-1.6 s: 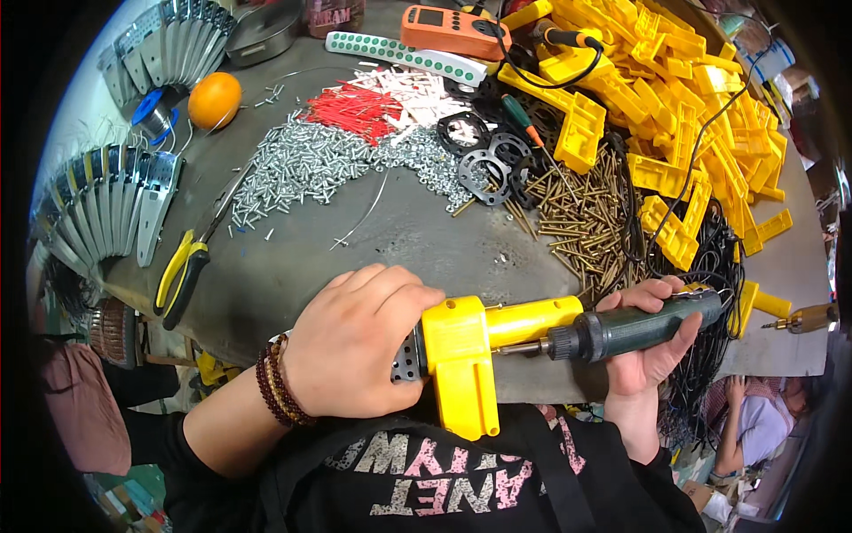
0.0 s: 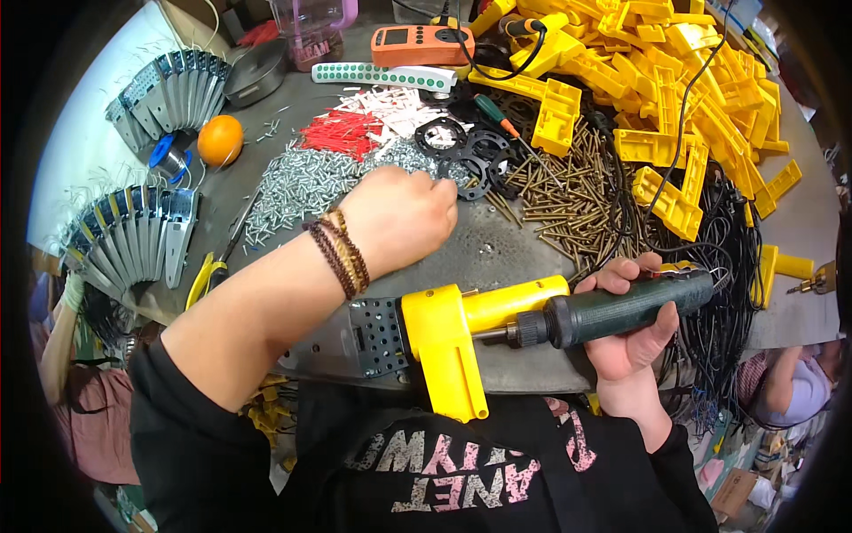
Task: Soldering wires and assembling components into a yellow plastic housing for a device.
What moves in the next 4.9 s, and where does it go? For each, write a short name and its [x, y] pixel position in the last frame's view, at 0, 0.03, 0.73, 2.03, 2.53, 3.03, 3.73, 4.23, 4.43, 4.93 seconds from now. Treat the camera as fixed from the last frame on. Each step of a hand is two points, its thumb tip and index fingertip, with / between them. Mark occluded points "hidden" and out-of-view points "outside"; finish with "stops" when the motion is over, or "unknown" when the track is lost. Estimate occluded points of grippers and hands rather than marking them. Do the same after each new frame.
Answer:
dark green electric screwdriver: [612, 310] [612, 311] [618, 313] [617, 329] [615, 331] [622, 321] [617, 322] [618, 324] [615, 325] [659, 321]
yellow and black needle-nose pliers: [214, 270] [214, 270] [214, 270] [214, 270] [214, 270] [209, 273] [152, 288] [309, 294] [308, 247] [165, 282]
left hand: [430, 219]/[425, 217] [429, 218]/[424, 216] [391, 364]/[384, 356] [410, 366]/[389, 352] [406, 365]/[387, 354] [206, 307]/[188, 302] [112, 288]/[141, 281] [364, 296]/[304, 152] [385, 236]/[312, 122] [136, 329]/[124, 194]
right hand: [678, 317]/[658, 255] [678, 317]/[657, 255] [680, 319]/[664, 264] [680, 341]/[663, 292] [676, 351]/[667, 284] [679, 337]/[665, 268] [676, 334]/[664, 268] [675, 337]/[661, 270] [671, 340]/[660, 293] [724, 349]/[711, 296]

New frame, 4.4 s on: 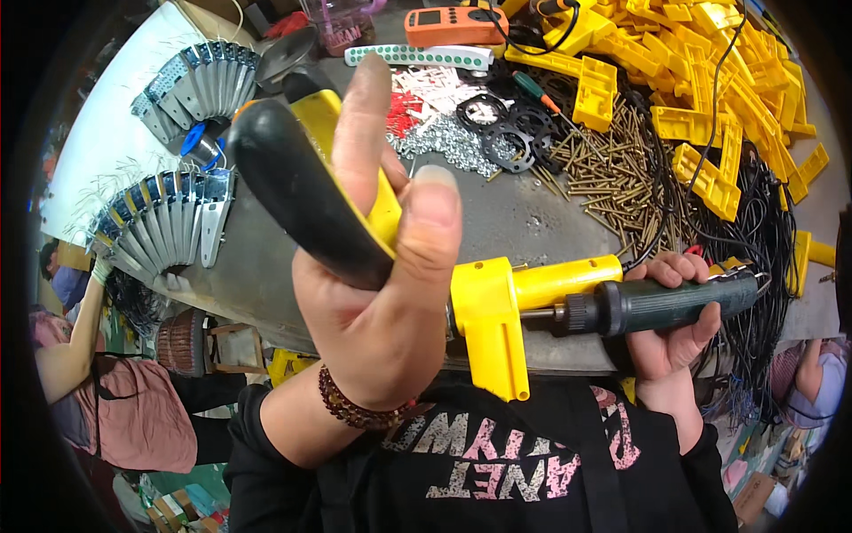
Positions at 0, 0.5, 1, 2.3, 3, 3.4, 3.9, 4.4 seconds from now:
dark green electric screwdriver: [660, 302] [708, 301] [689, 248] [654, 232] [657, 225] [679, 234] [672, 231] [636, 252]
assembled yellow pipe welder with metal plate and cord: [485, 304] [485, 304] [485, 304] [508, 315] [506, 311] [497, 307] [497, 307] [509, 308]
yellow and black needle-nose pliers: [353, 213] [202, 254] [279, 259] stops
left hand: [437, 193]/[356, 88] [166, 295]/[158, 168] [416, 311]/[413, 255] [465, 337]/[483, 273] [463, 339]/[488, 267] [528, 191]/[525, 188] [457, 234]/[462, 225] [443, 299]/[439, 289]
right hand: [715, 318]/[703, 270] [766, 328]/[753, 274] [752, 280]/[734, 211] [734, 276]/[722, 234] [730, 280]/[717, 205] [727, 275]/[709, 204] [727, 279]/[710, 207] [737, 281]/[724, 227]

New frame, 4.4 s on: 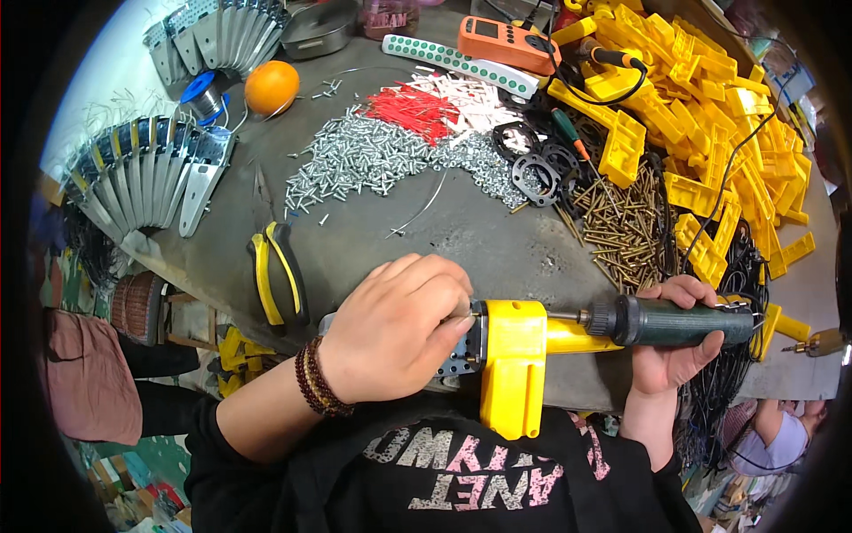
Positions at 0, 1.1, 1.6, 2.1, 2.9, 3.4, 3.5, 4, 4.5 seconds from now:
dark green electric screwdriver: [668, 322] [673, 319] [797, 287] [784, 254] stops
assembled yellow pipe welder with metal plate and cord: [514, 341] [515, 341] [501, 338] [411, 211] [347, 214] [250, 172] [275, 166] [282, 172] [277, 404]
left hand: [454, 325]/[454, 315] [457, 321]/[463, 312] [422, 381]/[429, 306] [326, 279]/[362, 259] [254, 301]/[275, 247] [221, 241]/[231, 209] [230, 230]/[243, 204] [235, 245]/[247, 218] [271, 385]/[269, 387]
right hand: [720, 347]/[716, 299] [720, 342]/[720, 288] [812, 264]/[818, 251] [662, 179]/[657, 161] [678, 164]/[685, 141] [519, 16]/[537, 15] [529, 21]/[544, 20] [541, 29]/[548, 17] [383, 336]/[349, 322]

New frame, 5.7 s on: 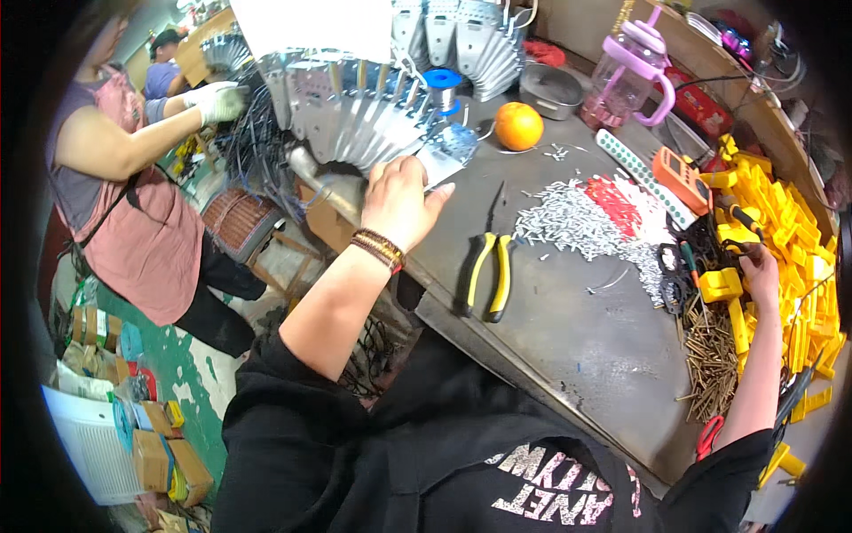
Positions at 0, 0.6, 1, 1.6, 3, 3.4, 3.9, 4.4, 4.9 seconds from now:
metal heating plate with white wires: [439, 157] [594, 291] [571, 326] [625, 373] [611, 388] stops
black ring gasket: [735, 248] [721, 391] [699, 390] [650, 402] [639, 399] [639, 399] [639, 399] hidden hidden
yellow plastic housing with handle: hidden hidden hidden hidden [808, 340] [662, 353] [666, 343] [683, 366] [662, 378]
long brass screw: hidden hidden hidden hidden hidden [677, 388] [683, 397] [692, 410] [705, 394]
left hand: [440, 188]/[419, 183] [542, 303]/[551, 286] [611, 388]/[629, 349] [625, 405]/[652, 363] [665, 423]/[682, 363] [650, 351]/[651, 323] [661, 373]/[665, 316] [672, 410]/[684, 354] [653, 413]/[663, 361]
right hand: [745, 258]/[747, 247] [726, 403]/[728, 398] [689, 417]/[696, 397] [624, 422]/[633, 405] [795, 357]/[800, 362] [684, 391]/[695, 378] [710, 373]/[715, 366] [701, 410]/[713, 401] [704, 407]/[717, 391]

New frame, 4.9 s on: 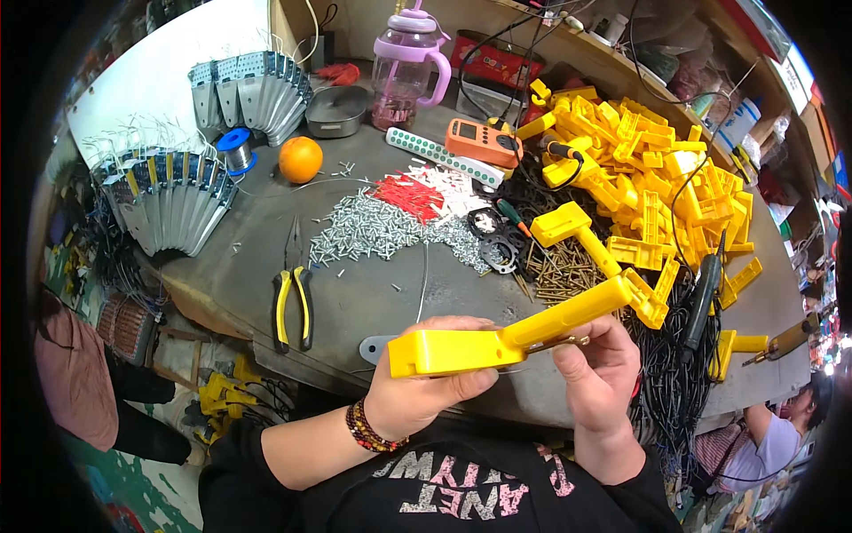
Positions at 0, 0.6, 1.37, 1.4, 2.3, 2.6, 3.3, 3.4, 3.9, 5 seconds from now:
dark green electric screwdriver: [700, 306] [700, 306] [700, 306] [700, 306] [700, 306] [708, 295] [665, 384] [647, 396] [632, 391] [623, 395]
metal heating plate with white wires: [379, 350] [379, 350] [400, 351] [401, 352] stops
yellow plastic housing with handle: [490, 346] [494, 344] [562, 338] [559, 339] [506, 365] [505, 373] stops
long brass screw: [554, 344] [578, 354] hidden hidden hidden hidden hidden hidden hidden hidden
left hand: [494, 385]/[486, 329] [494, 380]/[492, 326] [510, 404]/[514, 313] [499, 403]/[509, 326] [510, 412]/[536, 349] [508, 409]/[519, 362] [511, 402]/[523, 361] [512, 402]/[523, 361] [506, 402]/[521, 359] [513, 401]/[524, 357]
right hand: [559, 358]/[570, 335] [565, 364]/[589, 339] [589, 380]/[591, 352] [589, 381]/[589, 353] [534, 399]/[537, 366] [689, 320]/[712, 304] [689, 400]/[677, 374] [683, 396]/[670, 370] [675, 395]/[668, 360] [673, 405]/[655, 363]

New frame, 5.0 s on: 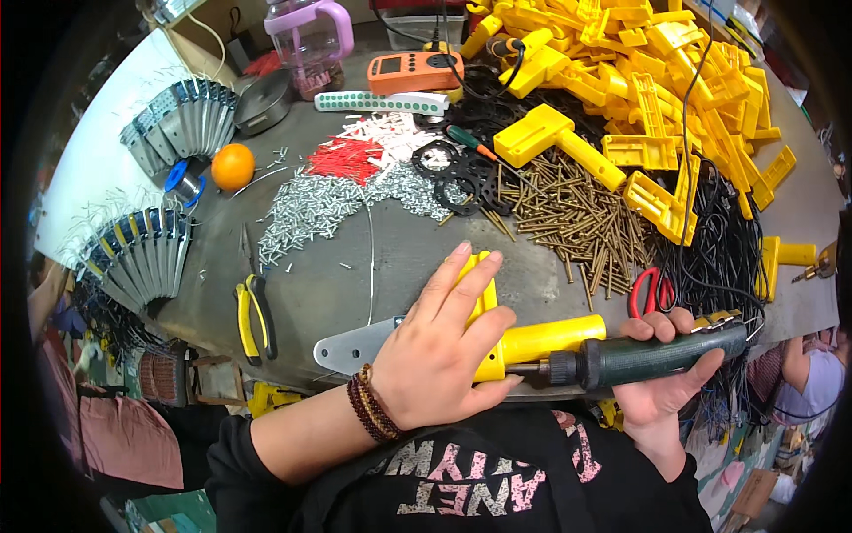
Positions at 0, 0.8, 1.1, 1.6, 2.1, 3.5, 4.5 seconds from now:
yellow and black needle-nose pliers: [253, 296] [253, 296] [253, 296] [253, 296] [253, 296] [140, 291] [309, 365]
metal heating plate with white wires: [359, 348] [403, 349] [393, 347] stops
yellow plastic housing with handle: [490, 340] [476, 330] [479, 329] [477, 328] [473, 330] [463, 334] [463, 334]
left hand: [505, 373]/[507, 319] [402, 294]/[402, 287] [415, 372]/[413, 363] [421, 374]/[417, 362] [432, 376]/[421, 369] [126, 321]/[131, 294] [354, 364]/[263, 219]
right hand: [715, 362]/[689, 303] [701, 365]/[693, 302] [701, 362]/[693, 306] [699, 367]/[695, 313] [696, 373]/[693, 317] [696, 378]/[690, 306] [694, 381]/[691, 310]

